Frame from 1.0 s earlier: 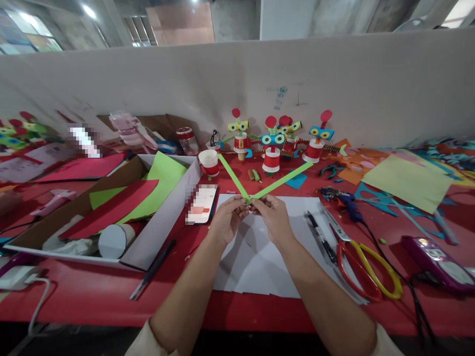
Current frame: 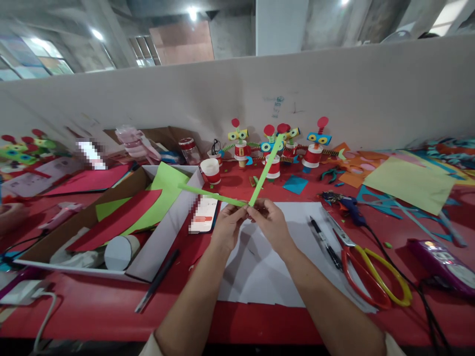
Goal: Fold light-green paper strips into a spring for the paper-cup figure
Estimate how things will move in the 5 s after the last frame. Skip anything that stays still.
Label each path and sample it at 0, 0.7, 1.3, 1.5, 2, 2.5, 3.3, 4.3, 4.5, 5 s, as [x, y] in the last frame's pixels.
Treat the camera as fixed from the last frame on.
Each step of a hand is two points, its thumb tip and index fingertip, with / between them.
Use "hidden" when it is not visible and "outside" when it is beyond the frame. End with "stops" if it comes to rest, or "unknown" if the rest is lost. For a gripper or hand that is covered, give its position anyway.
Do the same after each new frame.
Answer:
left hand: [250, 206]/[247, 204] [247, 205]/[245, 206] [252, 206]/[250, 211] [249, 205]/[246, 207] [252, 208]/[246, 214] [250, 207]/[246, 207] [254, 208]/[251, 214] [248, 206]/[244, 211] stops
right hand: [249, 207]/[251, 206] [251, 207]/[255, 210] [252, 207]/[253, 210] [246, 213]/[247, 203] [249, 211]/[250, 207] [249, 210]/[247, 208] [251, 208]/[251, 210] [244, 214]/[243, 213] stops

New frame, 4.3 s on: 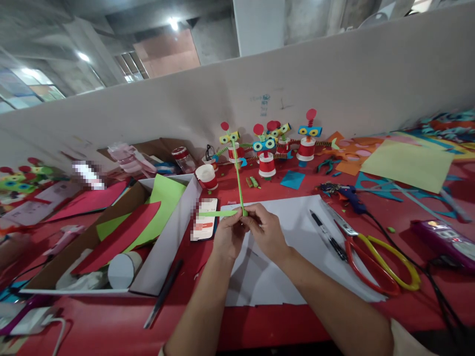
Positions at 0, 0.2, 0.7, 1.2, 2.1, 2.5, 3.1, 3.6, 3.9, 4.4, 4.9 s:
joined light-green paper strips: [243, 212] [243, 212] [245, 212] [244, 210] [249, 206] [250, 205] [246, 209] stops
right hand: [242, 217]/[241, 216] [244, 216]/[241, 216] [245, 216]/[241, 214] [245, 216]/[241, 212] [251, 207]/[250, 209] [251, 205]/[251, 207] [245, 211]/[245, 215] [246, 209]/[247, 215] [249, 204]/[250, 215] [250, 202]/[250, 215] [247, 211]/[247, 212]

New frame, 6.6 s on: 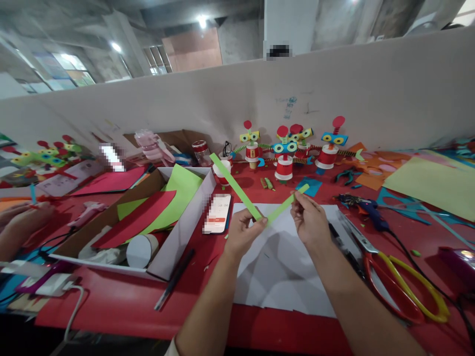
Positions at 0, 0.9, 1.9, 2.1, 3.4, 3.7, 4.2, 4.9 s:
joined light-green paper strips: [265, 222] [263, 208] [267, 208] [267, 207] [270, 208] [262, 208] [245, 201] [244, 201]
left hand: [268, 219]/[262, 228] [265, 208]/[262, 215] [267, 208]/[262, 220] [267, 207]/[263, 220] [268, 210]/[267, 213] [262, 210]/[259, 213] [246, 201]/[240, 210] [245, 202]/[241, 216]
right hand: [294, 192]/[297, 197] [260, 212]/[260, 214] [267, 208]/[264, 214] [268, 207]/[264, 213] [270, 209]/[267, 209] [265, 212]/[258, 208] unknown

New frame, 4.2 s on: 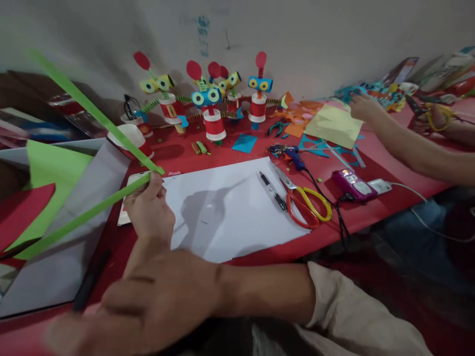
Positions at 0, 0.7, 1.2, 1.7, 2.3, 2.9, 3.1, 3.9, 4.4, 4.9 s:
joined light-green paper strips: [160, 172] [158, 173] [192, 177] [197, 176] [211, 168] [205, 173] [201, 182] [197, 177] [193, 177] [200, 177]
left hand: [162, 172]/[155, 185] [159, 174]/[160, 192] [192, 177]/[191, 187] [197, 176]/[203, 179] [211, 193]/[219, 172] [175, 178]/[176, 171] [201, 186]/[200, 178] [198, 181]/[199, 181] [193, 180]/[192, 183] [199, 180]/[198, 183]

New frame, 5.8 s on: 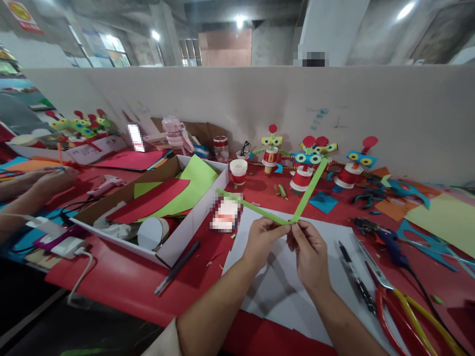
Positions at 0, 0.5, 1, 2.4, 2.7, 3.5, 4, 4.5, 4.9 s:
joined light-green paper strips: [292, 222] [294, 223] [290, 224] [285, 223] [285, 221] [282, 225] [286, 224] [252, 206] [260, 210]
left hand: [294, 225]/[292, 229] [294, 227]/[291, 230] [291, 230]/[287, 226] [289, 225]/[282, 224] [288, 224]/[280, 223] [288, 226]/[279, 224] [291, 227]/[283, 228] [254, 204]/[250, 208] [261, 210]/[258, 212]
right hand: [294, 224]/[289, 227] [295, 224]/[291, 227] [293, 224]/[292, 226] [285, 229]/[279, 222] [287, 224]/[285, 230] [286, 226]/[287, 230] [287, 225]/[287, 230] [269, 242]/[268, 228] [272, 237]/[267, 242]

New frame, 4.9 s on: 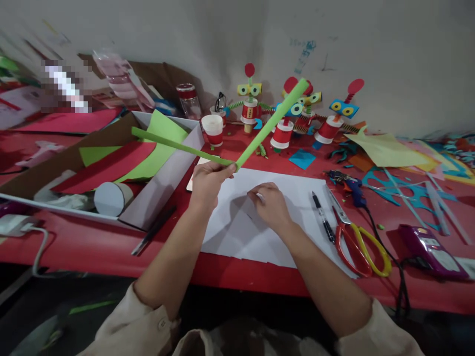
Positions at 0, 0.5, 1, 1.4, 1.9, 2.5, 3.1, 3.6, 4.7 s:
joined light-green paper strips: [236, 166] [233, 169] [230, 168] [250, 183] [215, 161] [208, 157] [242, 182] [258, 200] [252, 183]
scissors with red and yellow handles: [352, 233] [352, 233] [352, 233] [352, 233] [352, 233] [352, 233] [353, 232] [357, 233] [363, 229]
left hand: [236, 165]/[234, 168] [234, 171]/[231, 174] [231, 170]/[229, 172] [252, 183]/[249, 181] [216, 161]/[207, 166] [209, 156]/[201, 160] [243, 182]/[240, 181] [259, 203]/[261, 200] [255, 184]/[251, 181]
right hand: [251, 193]/[246, 198] [249, 205]/[234, 207] [258, 207]/[250, 216] [250, 189]/[253, 187] [253, 193]/[248, 193] [251, 213]/[251, 204] [338, 242]/[337, 231] [334, 241]/[341, 231] [367, 239]/[362, 228]

